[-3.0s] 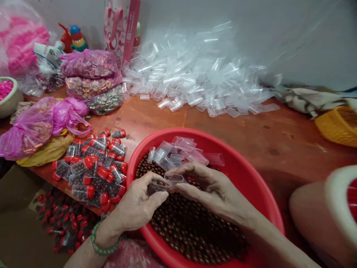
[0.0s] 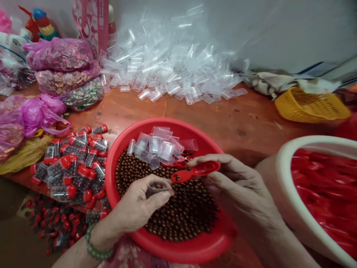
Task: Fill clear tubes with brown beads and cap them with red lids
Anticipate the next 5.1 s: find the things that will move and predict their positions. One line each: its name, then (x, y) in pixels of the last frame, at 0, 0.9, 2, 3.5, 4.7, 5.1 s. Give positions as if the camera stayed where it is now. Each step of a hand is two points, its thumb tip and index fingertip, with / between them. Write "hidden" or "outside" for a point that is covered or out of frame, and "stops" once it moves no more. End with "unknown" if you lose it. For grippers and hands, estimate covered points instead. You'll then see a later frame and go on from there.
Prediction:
clear plastic tube: (157, 189) (154, 182) (157, 191) (153, 197) hidden hidden
red plastic lid: (204, 169) (174, 177) (156, 183) (153, 183) hidden hidden
clear plastic tube: hidden hidden hidden hidden (164, 163) (163, 190)
left hand: (172, 193)/(174, 191) (166, 187)/(169, 185) (169, 199)/(175, 193) (148, 173)/(157, 183) unknown
right hand: (201, 170)/(195, 162) (175, 179)/(168, 167) (164, 186)/(154, 185) (143, 200)/(141, 173) (161, 170)/(160, 153) (166, 199)/(155, 176)

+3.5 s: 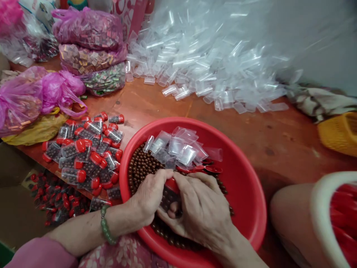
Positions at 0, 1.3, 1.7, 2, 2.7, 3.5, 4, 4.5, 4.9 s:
clear plastic tube: hidden (188, 166) (183, 194) (200, 215) (193, 209) (184, 203) (172, 188) (167, 178) (166, 180)
red plastic lid: hidden hidden hidden hidden hidden hidden (209, 165) (208, 172) (173, 204)
right hand: (159, 199)/(165, 172) (181, 172)/(185, 154) (187, 204)/(176, 178) (206, 230)/(185, 204) (166, 202)/(151, 195) (195, 219)/(180, 199) (220, 170)/(210, 169) (227, 190)/(215, 181) (194, 207)/(183, 206)

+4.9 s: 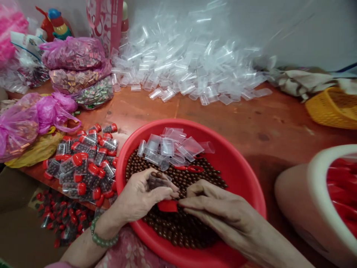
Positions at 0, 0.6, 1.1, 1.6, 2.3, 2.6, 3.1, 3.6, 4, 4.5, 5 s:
clear plastic tube: (158, 183) (153, 177) (154, 176) (155, 176) (160, 183) (158, 185) (159, 180) (158, 183) (158, 184) (152, 185) (158, 195)
red plastic lid: (168, 205) (169, 185) (165, 178) (165, 176) (178, 169) (164, 175) (185, 174) (161, 172) (162, 176) (156, 175) (161, 181)
left hand: (178, 189)/(172, 187) (168, 182)/(165, 178) (163, 182)/(166, 177) (160, 180)/(163, 167) (168, 191)/(177, 186) (167, 190)/(178, 179) (169, 187)/(175, 182) (166, 190)/(178, 185) (166, 191)/(178, 186) (165, 185)/(166, 192) (159, 167)/(180, 195)
right hand: (188, 206)/(178, 207) (186, 198)/(192, 199) (166, 185)/(158, 174) (164, 179)/(164, 163) (180, 175)/(174, 162) (170, 179)/(154, 168) (189, 182)/(176, 167) (166, 180)/(159, 163) (164, 181)/(158, 170) (149, 192)/(151, 161) (158, 195)/(157, 172)

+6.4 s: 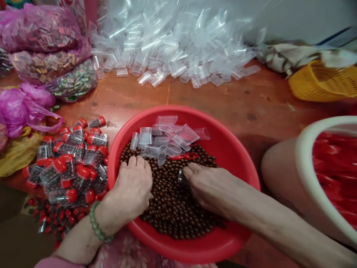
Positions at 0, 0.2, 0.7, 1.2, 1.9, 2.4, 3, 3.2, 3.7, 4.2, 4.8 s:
clear plastic tube: hidden hidden (156, 181) (166, 190) (161, 181) (157, 175) (190, 211) (193, 210) (189, 198) (188, 199) (184, 191)
clear plastic tube: (182, 176) (178, 176) (166, 177) (183, 180) (170, 170) (170, 170) (170, 170) (170, 170) (170, 170) (170, 170) hidden
red plastic lid: (176, 157) (176, 157) (176, 157) (176, 157) (176, 157) (179, 159) (202, 189) (206, 186) (216, 188) (228, 189) (221, 182)
left hand: (149, 190)/(145, 168) (149, 194)/(149, 177) (164, 191)/(160, 155) (179, 200)/(174, 199) (168, 192)/(168, 188) (167, 185)/(169, 177) (191, 219)/(201, 212) (202, 224)/(212, 214) (200, 212)/(204, 200) (205, 218)/(204, 214) (198, 209)/(201, 201)
right hand: (195, 182)/(186, 184) (177, 182)/(166, 182) (168, 184)/(157, 176) (186, 193)/(171, 179) (193, 188)/(198, 193) (193, 162)/(193, 164) (206, 193)/(201, 183) (212, 196)/(206, 180) (215, 194)/(202, 175) (239, 187)/(212, 172) (228, 182)/(213, 163)

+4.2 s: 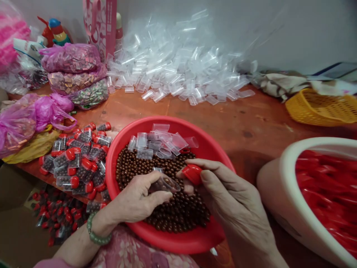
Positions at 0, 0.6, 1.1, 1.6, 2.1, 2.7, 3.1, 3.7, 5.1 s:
clear plastic tube: (166, 184) (162, 176) (160, 177) (159, 175) (154, 174) (157, 172) (155, 170) (151, 167) (151, 169)
red plastic lid: (192, 174) (189, 170) (174, 166) (177, 166) (161, 161) (157, 160) (156, 158) (154, 156) (153, 157)
left hand: (175, 197)/(177, 197) (170, 189)/(174, 185) (169, 186)/(174, 182) (168, 186)/(168, 181) (166, 191)/(169, 179) (162, 182)/(166, 178) (157, 177)/(161, 177) (161, 165)/(166, 173) (162, 172)/(159, 174)
right hand: (199, 172)/(184, 163) (194, 170)/(187, 157) (180, 170)/(175, 162) (187, 171)/(179, 161) (170, 163)/(164, 155) (161, 162)/(164, 159) (161, 164)/(161, 158) (150, 175)/(154, 149) (159, 162)/(159, 160)

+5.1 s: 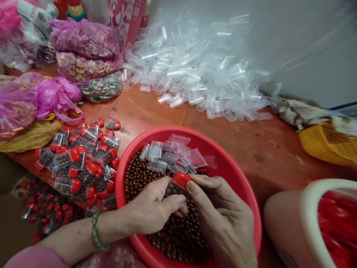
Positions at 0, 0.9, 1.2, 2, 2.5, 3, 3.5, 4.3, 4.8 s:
clear plastic tube: (175, 191) (168, 186) (172, 188) (157, 197) hidden hidden hidden hidden hidden
red plastic lid: (183, 180) (174, 176) (179, 178) (157, 186) hidden hidden hidden hidden hidden
red plastic lid: hidden hidden hidden hidden hidden (187, 184) (194, 179) (193, 181) (193, 182)
clear plastic tube: hidden hidden hidden hidden hidden hidden (179, 174) (181, 175) (172, 187)
left hand: (191, 199)/(184, 200) (189, 188)/(178, 197) (192, 191)/(182, 200) (154, 173)/(161, 185) (84, 157)/(84, 149) (181, 172)/(185, 172) (168, 176)/(170, 176) (174, 182)/(180, 184) (166, 198)/(179, 196)
right hand: (187, 185)/(187, 183) (160, 196)/(175, 165) (164, 193)/(180, 167) (159, 201)/(158, 179) (206, 169)/(197, 162) (205, 191)/(201, 195) (199, 174)/(194, 174) (180, 166)/(172, 164) (208, 181)/(200, 183)

